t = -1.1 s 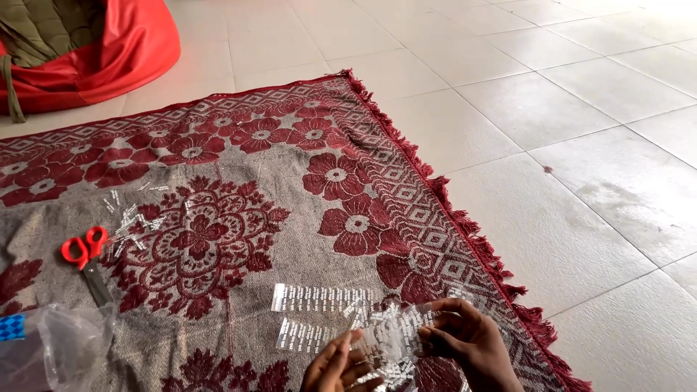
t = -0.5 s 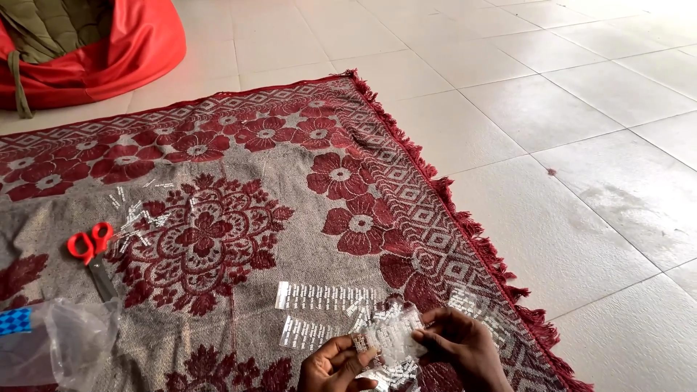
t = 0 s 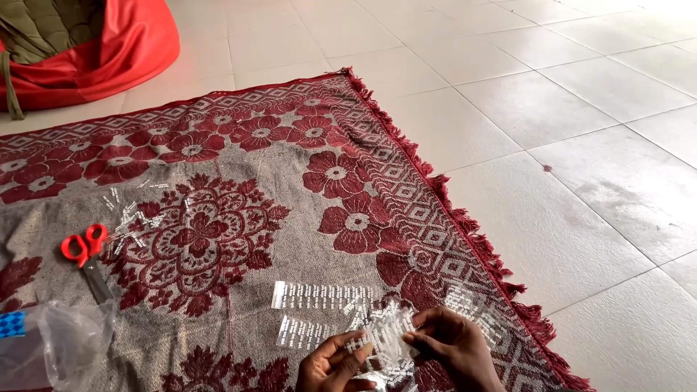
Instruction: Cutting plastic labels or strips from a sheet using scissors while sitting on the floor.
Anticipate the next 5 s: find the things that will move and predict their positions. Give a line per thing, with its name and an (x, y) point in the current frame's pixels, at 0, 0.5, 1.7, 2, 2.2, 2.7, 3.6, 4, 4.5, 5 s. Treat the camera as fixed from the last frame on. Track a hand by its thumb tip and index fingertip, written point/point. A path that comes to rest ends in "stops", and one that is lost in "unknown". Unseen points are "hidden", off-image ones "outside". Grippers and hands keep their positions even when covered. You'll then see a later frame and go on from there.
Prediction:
clear plastic label sheet with white print: (381, 335) (380, 333) (381, 339) (365, 350) (362, 355) (368, 359) (377, 362) (371, 360) (368, 353) (366, 352)
left hand: (362, 353)/(363, 336) (362, 350)/(362, 338) (360, 356)/(365, 331) (377, 365)/(379, 349) (375, 376)/(375, 355) (365, 379)/(378, 358) (383, 390)/(384, 364) (368, 378)/(375, 356) (356, 372)/(357, 359) (350, 370)/(349, 375)
right hand: (413, 334)/(414, 328) (413, 335)/(413, 332) (419, 340)/(420, 339) (401, 352)/(404, 352) (397, 354)/(400, 354) (407, 356)/(410, 355) (412, 360)/(414, 360) (410, 358)/(413, 355) (408, 348)/(410, 350) (422, 343)/(411, 348)

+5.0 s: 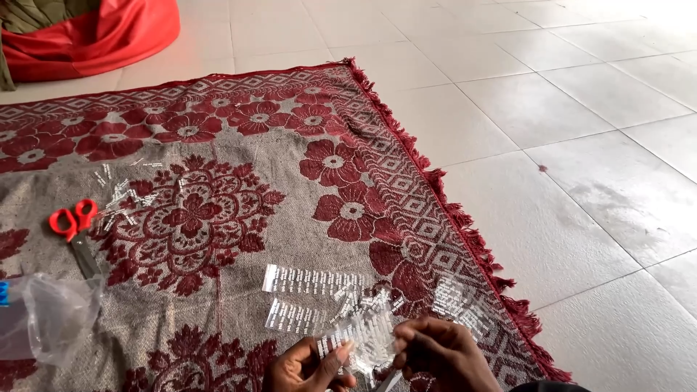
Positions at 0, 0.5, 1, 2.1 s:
left hand: (341, 353)/(339, 358) (345, 349)/(349, 339) (346, 348)/(348, 345) (345, 342)/(345, 353)
right hand: (413, 329)/(402, 334) (408, 340)/(399, 345) stops

